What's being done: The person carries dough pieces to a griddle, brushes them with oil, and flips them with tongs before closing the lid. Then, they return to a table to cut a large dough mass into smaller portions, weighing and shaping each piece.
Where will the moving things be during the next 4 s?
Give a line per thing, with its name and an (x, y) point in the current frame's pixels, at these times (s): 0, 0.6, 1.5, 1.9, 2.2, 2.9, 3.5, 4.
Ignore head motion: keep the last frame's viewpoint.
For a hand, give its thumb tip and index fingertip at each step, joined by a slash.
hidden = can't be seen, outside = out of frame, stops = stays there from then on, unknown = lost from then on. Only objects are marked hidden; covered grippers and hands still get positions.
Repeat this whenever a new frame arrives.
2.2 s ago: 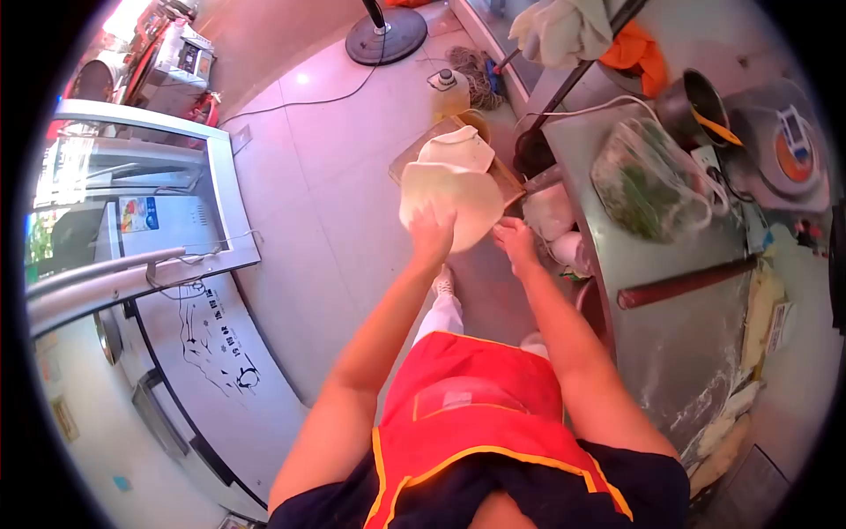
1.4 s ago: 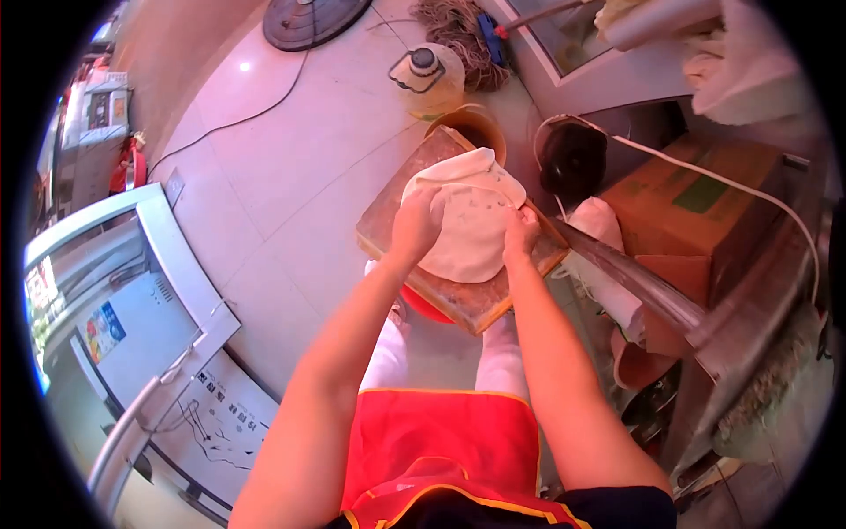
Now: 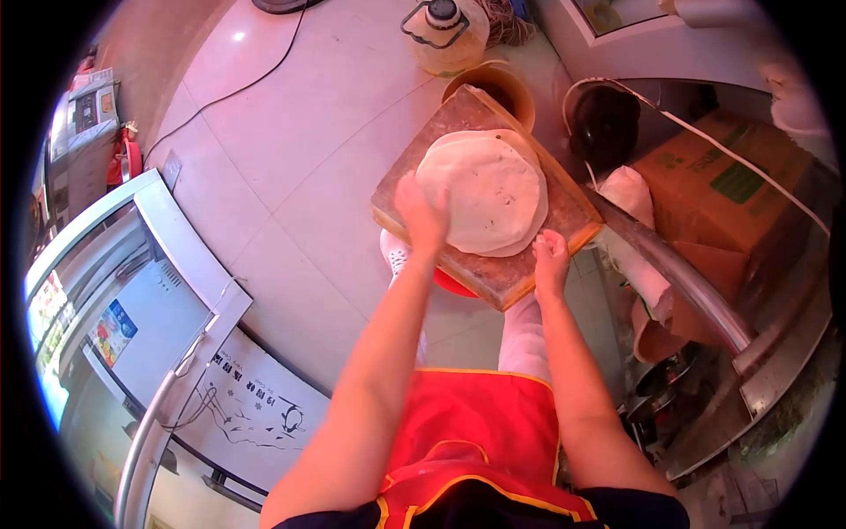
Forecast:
left hand: (450, 191)/(418, 176) (456, 198)/(447, 190) outside unknown
right hand: (536, 240)/(538, 235) (527, 214)/(524, 207) (596, 459)/(599, 425) unknown

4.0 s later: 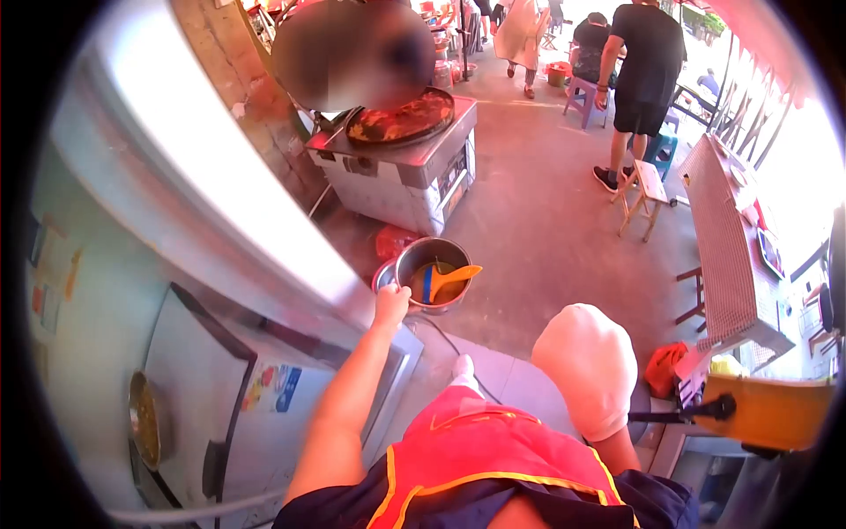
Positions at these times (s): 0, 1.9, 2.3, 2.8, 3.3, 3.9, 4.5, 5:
round flat dough piece: hidden (373, 113) (375, 113) (375, 115) (374, 113) (386, 133) stops
round flat dough piece: hidden hidden hidden hidden hidden (371, 97) (373, 104) (409, 108)
metal oil pot: (431, 275) (390, 83) stops
orange brush with blue band: (447, 279) (403, 104) stops
left hand: (405, 291)/(408, 295) (381, 121)/(383, 128) (369, 113)/(362, 116) (364, 117)/(357, 121) (364, 107)/(363, 110) (374, 122)/(368, 123) (373, 113)/(366, 109) (415, 108)/(414, 108)
right hand: (577, 347)/(576, 350) (374, 104)/(367, 104) (387, 100)/(381, 97) (378, 112)/(372, 105) (378, 108)/(374, 104) (386, 108)/(384, 109) (379, 99)/(379, 101) (419, 98)/(419, 100)

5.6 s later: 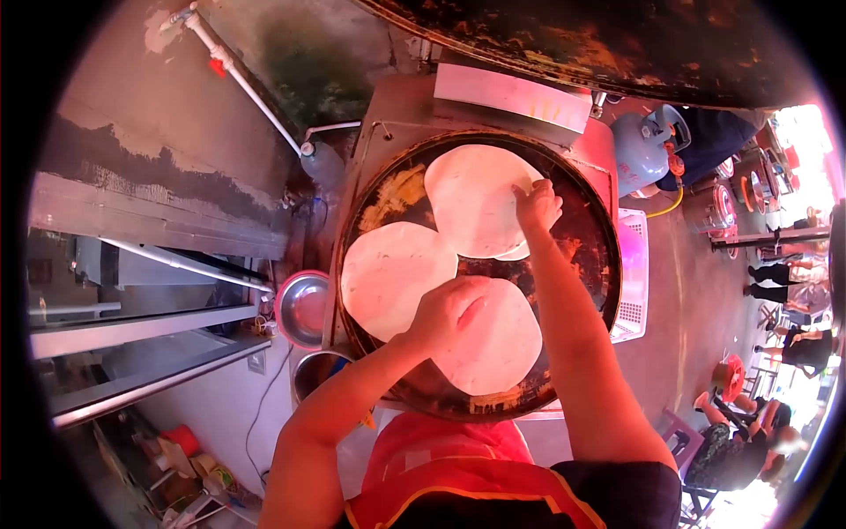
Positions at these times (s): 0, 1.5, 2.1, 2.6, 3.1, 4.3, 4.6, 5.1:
round flat dough piece: (484, 335) (495, 343) (495, 343) (495, 343) (490, 338) (497, 357) stops
round flat dough piece: (482, 200) (551, 242) (564, 259) stops
left hand: (479, 298)/(486, 285) (557, 232)/(542, 196) (531, 288)/(535, 250) (542, 300)/(545, 264) (470, 389)/(470, 350) (411, 332)/(390, 291) (350, 331)/(333, 298) (309, 411)/(302, 402)
right hand: (516, 190)/(535, 184) (575, 358)/(590, 333) (545, 249)/(568, 226) (559, 260)/(576, 235) (479, 348)/(484, 313) (420, 294)/(420, 259) (460, 218)/(477, 188) (394, 415)/(370, 401)

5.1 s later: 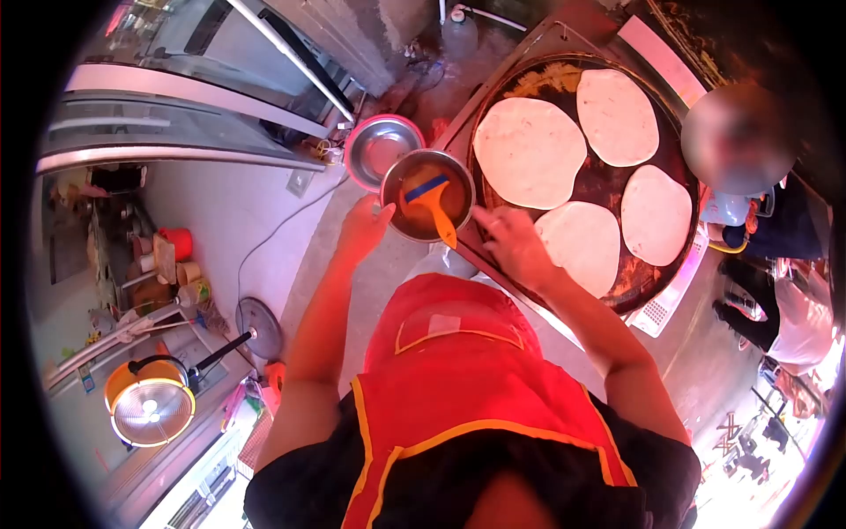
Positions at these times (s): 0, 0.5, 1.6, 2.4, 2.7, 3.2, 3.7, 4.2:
metal oil pot: (427, 196) (428, 196) (504, 112) (469, 129) (483, 131) (447, 161) (394, 183) (410, 180)
orange brush with blue band: (432, 204) (399, 189) (648, 125) (635, 141) (635, 154) (596, 118) (552, 180) (512, 234)
left hand: (388, 206)/(381, 197) (390, 198)/(388, 208) (450, 123)/(455, 127) (407, 146)/(413, 150) (420, 144)/(427, 151) (386, 183)/(395, 188) (346, 200)/(355, 206) (358, 192)/(363, 198)
right hand: (489, 238)/(480, 210) (397, 194)/(395, 184) (666, 127)/(663, 126) (648, 134)/(646, 137) (638, 155)/(637, 143) (598, 110)/(593, 112) (560, 177)/(558, 173) (521, 238)/(517, 229)

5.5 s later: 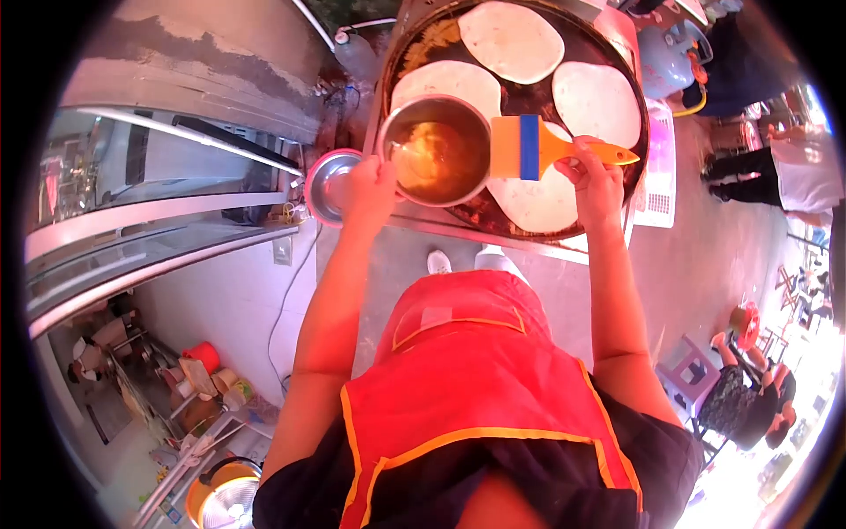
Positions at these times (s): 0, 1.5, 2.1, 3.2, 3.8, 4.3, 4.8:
metal oil pot: (435, 151) (463, 142) (499, 108) (465, 105) (534, 132) (513, 144) (508, 144)
orange brush with blue band: (553, 149) (608, 145) (631, 123) (588, 117) (606, 154) (524, 138) (521, 143)
metal slotted tongs: hidden hidden hidden hidden hidden (615, 173) (677, 211)
left hand: (388, 164)/(391, 174) (416, 148)/(411, 162) (453, 111)/(449, 124) (421, 111)/(420, 125) (493, 126)/(492, 138) (494, 158)/(488, 156) (475, 161)/(475, 164)
right hand: (578, 145)/(571, 140) (604, 148)/(606, 140) (649, 117)/(646, 115) (586, 122)/(584, 110) (633, 155)/(634, 146) (620, 216)/(629, 217) (672, 232)/(667, 238)

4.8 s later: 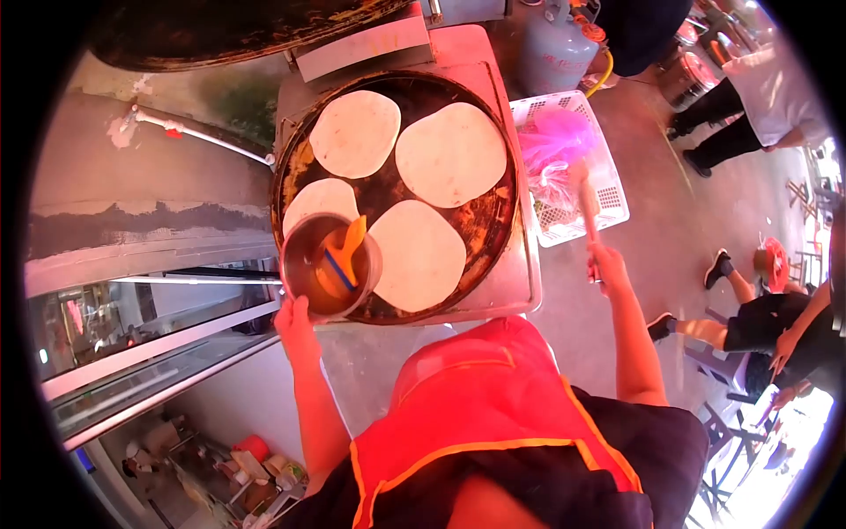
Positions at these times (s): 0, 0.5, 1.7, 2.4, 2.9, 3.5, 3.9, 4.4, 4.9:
round flat dough piece: (321, 206) (321, 206) (321, 206) (321, 206) (321, 206) (319, 233) (295, 199) (318, 220) (318, 220)
round flat dough piece: (451, 155) (451, 155) (434, 169) (441, 160) stops
metal oil pot: (329, 266) (290, 266) (279, 313) (258, 332) (253, 334) (264, 344) (264, 353) (270, 345) (281, 333)
orange brush with blue band: (342, 258) (301, 264) (289, 309) (265, 325) (260, 327) (270, 337) (271, 347) (278, 339) (291, 327)
metal slotted tongs: (588, 218) (495, 295) (460, 237) (360, 145) (337, 179) (343, 211) (284, 215) (395, 227) (437, 246)
left hand: (300, 296)/(307, 294) (265, 295)/(274, 301) (263, 346)/(270, 341) (245, 363)/(254, 362) (241, 363)/(250, 361) (253, 374)/(260, 370) (257, 385)/(266, 382) (262, 377)/(271, 374) (268, 366)/(278, 364)
right hand: (587, 246)/(585, 253) (507, 321)/(505, 331) (487, 274)/(490, 277) (367, 161)/(369, 169) (369, 204)/(372, 178) (373, 213)/(383, 219) (333, 233)/(332, 220) (452, 246)/(451, 231) (485, 252)/(498, 260)

